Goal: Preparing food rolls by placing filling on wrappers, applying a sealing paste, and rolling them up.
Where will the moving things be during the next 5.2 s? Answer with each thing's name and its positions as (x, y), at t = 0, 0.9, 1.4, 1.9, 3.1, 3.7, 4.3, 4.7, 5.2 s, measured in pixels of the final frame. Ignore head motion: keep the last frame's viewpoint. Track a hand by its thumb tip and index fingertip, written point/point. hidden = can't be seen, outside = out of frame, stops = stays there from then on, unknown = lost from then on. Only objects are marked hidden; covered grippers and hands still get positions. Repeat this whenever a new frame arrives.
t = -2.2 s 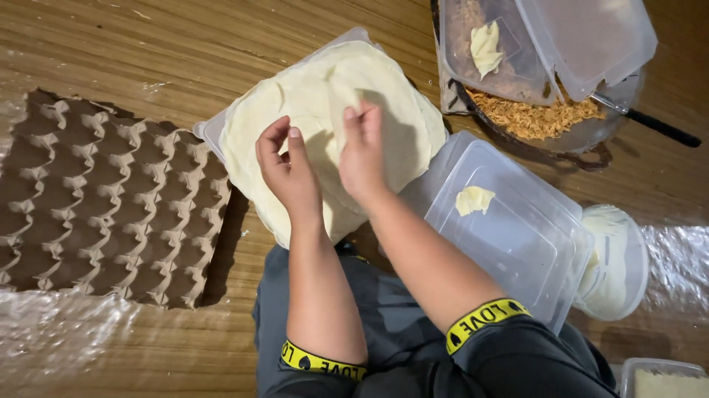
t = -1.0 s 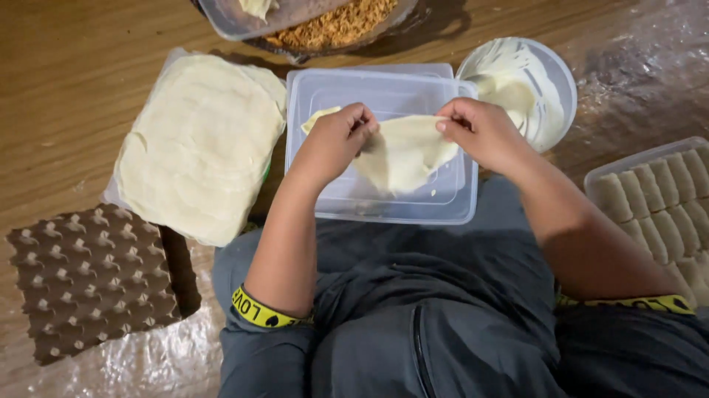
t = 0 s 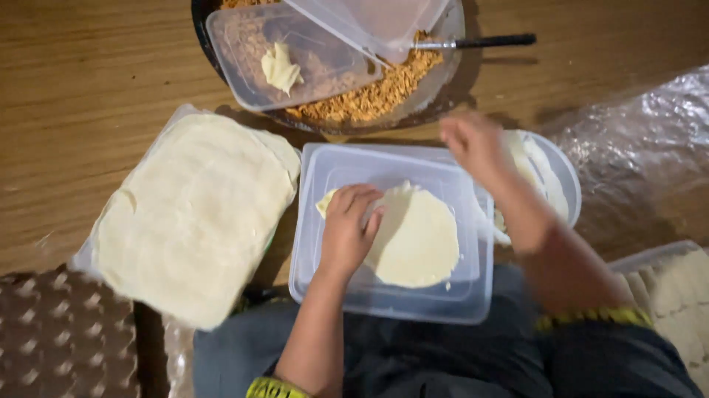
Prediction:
clump of orange shredded filling: hidden hidden (396, 84) (405, 194) (408, 243) stops
small pinch of orange shredded filling: hidden hidden hidden hidden hidden hidden (393, 87) (406, 201) hidden
left hand: (382, 212)/(381, 197) (334, 193)/(339, 184) (337, 200)/(340, 193) (349, 205)/(350, 196) (402, 257)/(400, 227) (372, 230)/(362, 214) (369, 232)/(361, 225) (379, 240)/(377, 239) (400, 242)/(388, 236)
right hand: (442, 136)/(442, 126) (394, 78)/(392, 73) (385, 94)/(383, 87) (388, 203)/(385, 189) (426, 233)/(421, 230) (388, 95)/(383, 96) (394, 89)/(394, 81) (409, 202)/(409, 189) (462, 222)/(461, 218)

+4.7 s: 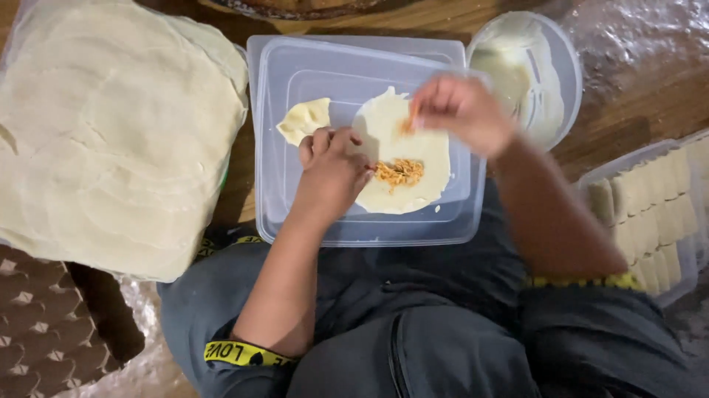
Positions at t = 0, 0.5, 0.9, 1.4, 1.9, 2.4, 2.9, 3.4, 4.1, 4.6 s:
metal spoon: (507, 110) (507, 110) (500, 99) (499, 87) (509, 86) (437, 174) (513, 103) (497, 118) stops
left hand: (370, 173)/(366, 172) (395, 175)/(381, 168) (391, 149)/(382, 143) (389, 143)/(380, 139) (385, 148)/(377, 142) (372, 171)/(383, 167) (393, 234)/(394, 223) (404, 213)/(401, 210) (401, 222)/(399, 222) (386, 175)/(383, 166)
right hand: (413, 125)/(412, 106) (469, 144)/(469, 139) (525, 124)/(520, 129) (503, 121)/(487, 120) (531, 100)/(522, 100) (482, 196)/(476, 188) (529, 120)/(524, 119) (437, 215)/(434, 204) (433, 226)/(437, 222) (429, 169)/(425, 165)

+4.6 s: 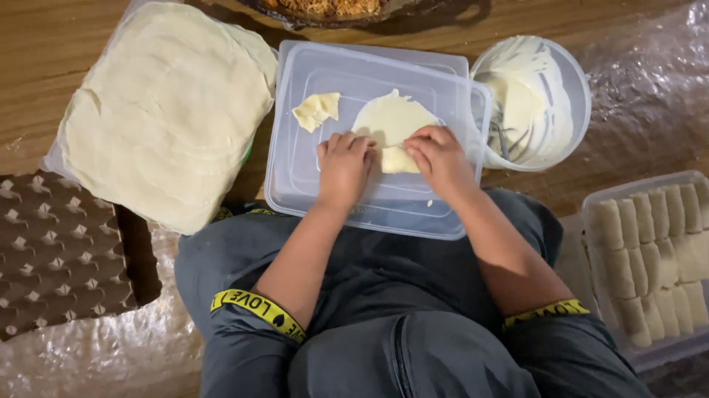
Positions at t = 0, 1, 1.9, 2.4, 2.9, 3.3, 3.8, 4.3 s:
thin round pastry wrapper: (394, 135) (394, 139) (401, 139) (398, 135) (401, 122) (403, 119) (404, 108) (409, 94)
left hand: (374, 156)/(371, 148) (352, 181)/(347, 174) (399, 182)/(392, 150) (390, 177)/(391, 160) (394, 153)/(386, 140) (386, 121)/(388, 114) (386, 114)/(383, 101) (388, 110)/(399, 83)
right hand: (410, 151)/(407, 147) (386, 180)/(376, 168) (415, 172)/(413, 172) (404, 172)/(406, 162) (410, 150)/(410, 139) (422, 119)/(413, 115) (427, 111)/(424, 102) (429, 103)/(430, 80)

